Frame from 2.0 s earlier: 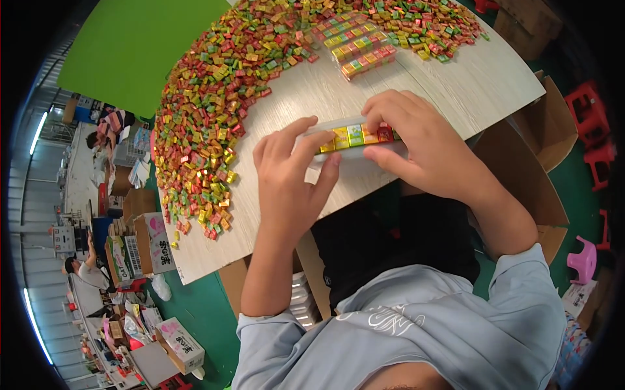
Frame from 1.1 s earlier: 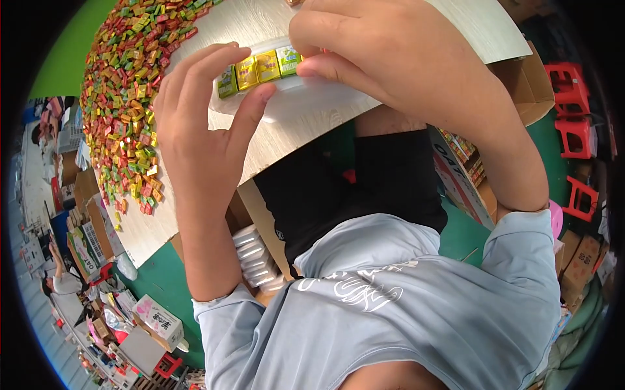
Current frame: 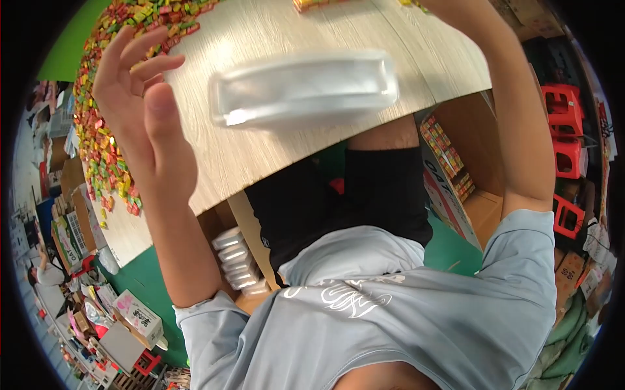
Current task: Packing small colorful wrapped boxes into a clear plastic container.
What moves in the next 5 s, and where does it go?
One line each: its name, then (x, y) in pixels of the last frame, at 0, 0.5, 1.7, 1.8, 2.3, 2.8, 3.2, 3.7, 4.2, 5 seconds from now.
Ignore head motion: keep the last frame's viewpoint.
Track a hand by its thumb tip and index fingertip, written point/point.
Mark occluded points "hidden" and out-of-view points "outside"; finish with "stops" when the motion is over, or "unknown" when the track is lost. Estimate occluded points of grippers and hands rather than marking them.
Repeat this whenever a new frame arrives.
clear plastic tray filled with colorful boxes: (316, 21) (324, 1) outside outside outside stops
left hand: (146, 78)/(153, 31) (294, 24)/(276, 20) (280, 47)/(271, 40) (274, 56)/(266, 46) (208, 58)/(186, 38) (222, 60)/(197, 47) (224, 60)/(205, 51) (210, 58)/(206, 62) (254, 90)/(271, 92) (204, 97)/(204, 83)
right hand: outside (340, 3)/outside (339, 3)/outside (338, 2)/outside outside (175, 0)/outside (195, 31)/(182, 8) (224, 58)/(202, 40) (233, 68)/(214, 44) (246, 85)/(229, 71)

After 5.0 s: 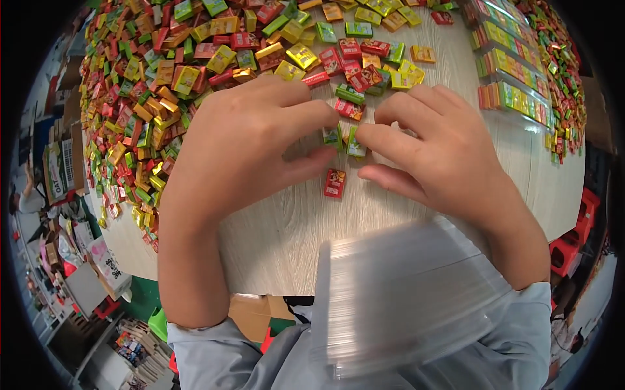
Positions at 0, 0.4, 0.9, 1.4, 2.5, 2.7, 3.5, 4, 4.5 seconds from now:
small red wrapped box: (335, 182) (335, 182) (338, 176) (312, 163) (320, 162) (320, 162) (320, 162) (320, 162) (325, 168)
small green wrapped box: (332, 136) (332, 144) (339, 152) (360, 154) (349, 159) stops
small orange wrapped box: hidden (359, 145) (359, 154) (379, 156) (366, 161) stops
small green wrapped box: (356, 142) (384, 139) (379, 150) hidden (384, 147) stops
small red wrapped box: (349, 109) (349, 109) (349, 109) (349, 109) (349, 109) (349, 109) (314, 123) (299, 166) (304, 170)
left hand: (307, 141)/(320, 125) (311, 150)/(320, 129) (330, 182)/(320, 140) (317, 166)/(300, 130) (323, 112)/(330, 88) (318, 108)/(322, 88) (313, 124)/(310, 106) (289, 145)/(273, 134) (311, 184)/(326, 135)
right hand: (378, 163)/(371, 137) (394, 153)/(377, 131) (382, 170)/(357, 137) (379, 168)/(357, 138) (410, 124)/(417, 115) (412, 99)/(412, 79) (424, 102)/(428, 99) (422, 120)/(423, 113) (412, 143)/(390, 127)

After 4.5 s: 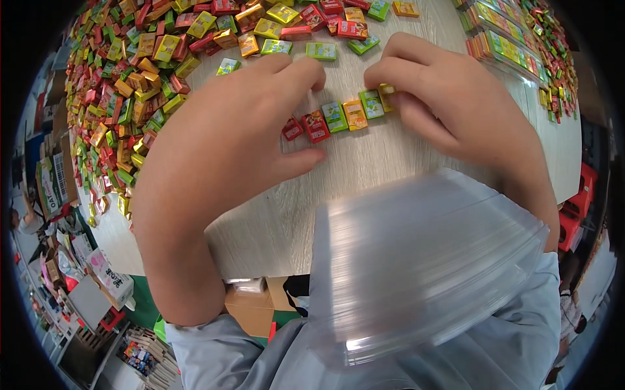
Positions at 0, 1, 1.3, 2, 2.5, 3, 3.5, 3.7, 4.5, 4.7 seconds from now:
clear plastic tray: (444, 307) (444, 307) (444, 307) (444, 307) (444, 307) (441, 262) (454, 265) (460, 272) (561, 157) (517, 140)
small red wrapped box: (314, 127) (318, 108) (324, 108) (306, 48) (376, 304) (368, 289) (366, 268) (375, 272) (546, 137) (499, 125)
small green wrapped box: (334, 117) (334, 101) (337, 99) (329, 41) (408, 257) (391, 250) (391, 230) (400, 234) (556, 153) (509, 134)
small orange wrapped box: (354, 114) (353, 97) (356, 95) (372, 40) (475, 293) (448, 278) (452, 260) (456, 267) (565, 170) (519, 144)
small green wrapped box: (371, 104) (371, 94) (372, 91) (382, 37) (479, 220) (449, 219) (452, 205) (455, 213) hidden hidden
small yellow wrapped box: (388, 97) (390, 93) (389, 87) (409, 33) (504, 209) (472, 213) (473, 200) (480, 204) hidden hidden
left hand: (301, 149)/(313, 91) (326, 114)/(328, 81) (333, 114)/(332, 81) (344, 70)/(339, 20) (382, 260)/(436, 230) (361, 270)/(378, 279) (336, 264)/(341, 275) (336, 264)/(342, 279) (180, 236)/(79, 207) (141, 157)/(113, 108)
right hand: (405, 96)/(380, 79) (382, 109)/(365, 75) (401, 103)/(376, 71) (414, 56)/(398, 14) (504, 231)/(527, 219) (462, 244)/(488, 230) (460, 246)/(485, 211) (464, 251)/(486, 222) (566, 185)/(568, 175) (527, 152)/(530, 149)

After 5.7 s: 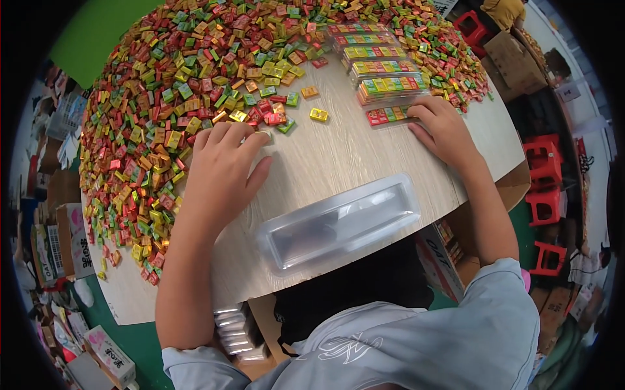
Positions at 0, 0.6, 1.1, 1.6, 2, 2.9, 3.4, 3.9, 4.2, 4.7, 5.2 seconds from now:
clear plastic tray: (396, 114) (388, 113) (376, 112) stops
small yellow wrapped box: (318, 115) (314, 116) (302, 130) (300, 122) (315, 129) (318, 138) (314, 136) (310, 133) (311, 132) (329, 126) (321, 131)
small green wrapped box: hidden (285, 127) (285, 127) (286, 121) (304, 125) (306, 136) (300, 130) (298, 132) (300, 135) (318, 128) (311, 134)
small red wrapped box: hidden hidden hidden hidden (291, 130) (295, 144) (288, 133) (286, 136) (287, 136) (307, 130) (299, 135)
small orange wrapped box: hidden hidden hidden hidden (281, 111) (281, 111) (280, 111) (279, 118) (278, 123) (283, 133) (285, 138)
small green wrapped box: hidden hidden hidden hidden hidden (286, 169) (268, 158) (266, 153) (267, 151) stops
left hand: (264, 159)/(262, 140) (268, 164)/(266, 139) (270, 164)/(262, 143) (275, 160)/(269, 132) (275, 157)/(274, 120) (291, 179)/(295, 148) (268, 167)/(274, 141) (269, 160)/(272, 131) (274, 155)/(274, 121) (272, 164)/(278, 133) (272, 165)/(275, 133)
right hand: (413, 126)/(413, 114) (337, 126)/(325, 114) (312, 143)/(298, 127) (289, 128)/(285, 104) (308, 134)/(299, 116) (309, 148)/(302, 129) (295, 142)/(285, 112) (298, 145)/(280, 120) (303, 145)/(283, 120) (323, 141)/(310, 127) (318, 145)/(307, 129)

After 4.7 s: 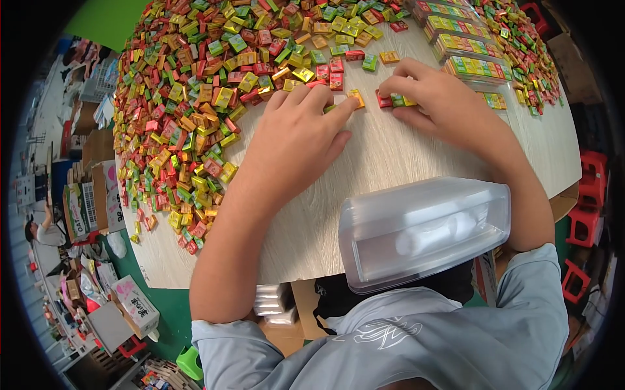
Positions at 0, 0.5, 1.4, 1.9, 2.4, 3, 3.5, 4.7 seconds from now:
small yellow wrapped box: (409, 99) (401, 104) (397, 102) (391, 127) (391, 128) (391, 128) (387, 133) (386, 126)
small green wrapped box: (396, 99) (389, 105) (385, 103) (377, 129) (378, 131) (378, 131) (376, 136) (373, 129)
small red wrapped box: (384, 99) (374, 104) (372, 102) (364, 129) (363, 129) (363, 129) (364, 139) (360, 133)
small orange wrapped box: (356, 99) (360, 106) (359, 107) (352, 132) (349, 133) (349, 133) hidden (349, 137)
small green wrapped box: (330, 109) (335, 112) (345, 117) (340, 126) (335, 136) hidden hidden hidden
small green wrapped box: (370, 62) (370, 62) (370, 62) (370, 62) (370, 62) (390, 88) (400, 131) (398, 126)
small orange wrapped box: (390, 58) (390, 58) (390, 58) (390, 58) (385, 61) (403, 84) (412, 127) hidden
left hand: (341, 133)/(350, 99) (342, 135)/(349, 98) (346, 128)/(346, 92) (350, 147)/(355, 104) (346, 138)/(339, 81) (358, 139)/(352, 102) (362, 154)/(353, 129) (354, 151)/(345, 131)
right hand: (400, 115)/(387, 97) (395, 118)/(384, 99) (393, 118)/(375, 89) (388, 139)/(368, 115) (390, 67)/(386, 51) (399, 86)/(401, 77) (411, 140)/(406, 121) (390, 145)/(384, 115)

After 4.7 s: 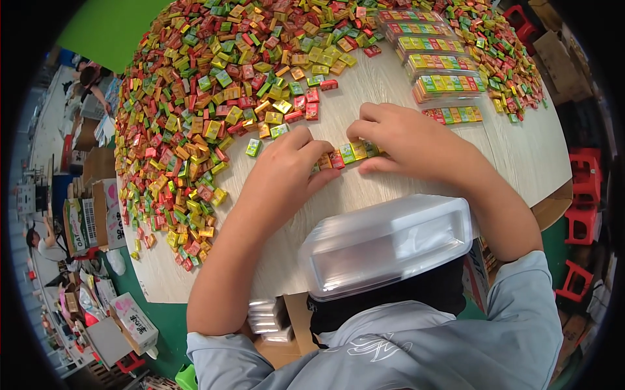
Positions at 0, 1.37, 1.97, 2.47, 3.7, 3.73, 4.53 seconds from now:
small yellow wrapped box: (358, 150) (357, 151) (357, 151) (357, 151) hidden hidden (415, 233)
small green wrapped box: (347, 153) (346, 154) (345, 154) (345, 154) (343, 146) (341, 142) (390, 232)
small red wrapped box: (336, 158) (334, 157) (333, 156) (333, 157) (330, 148) (329, 146) (364, 229)
small orange wrapped box: (324, 162) (322, 159) (321, 158) (321, 158) (320, 154) (318, 151) (346, 252)
left hand: (332, 175)/(323, 156) (321, 176)/(315, 154) (321, 173)/(313, 150) (321, 173)/(314, 147) (330, 162)/(328, 141) (329, 159)/(327, 138) (345, 234)/(351, 204)

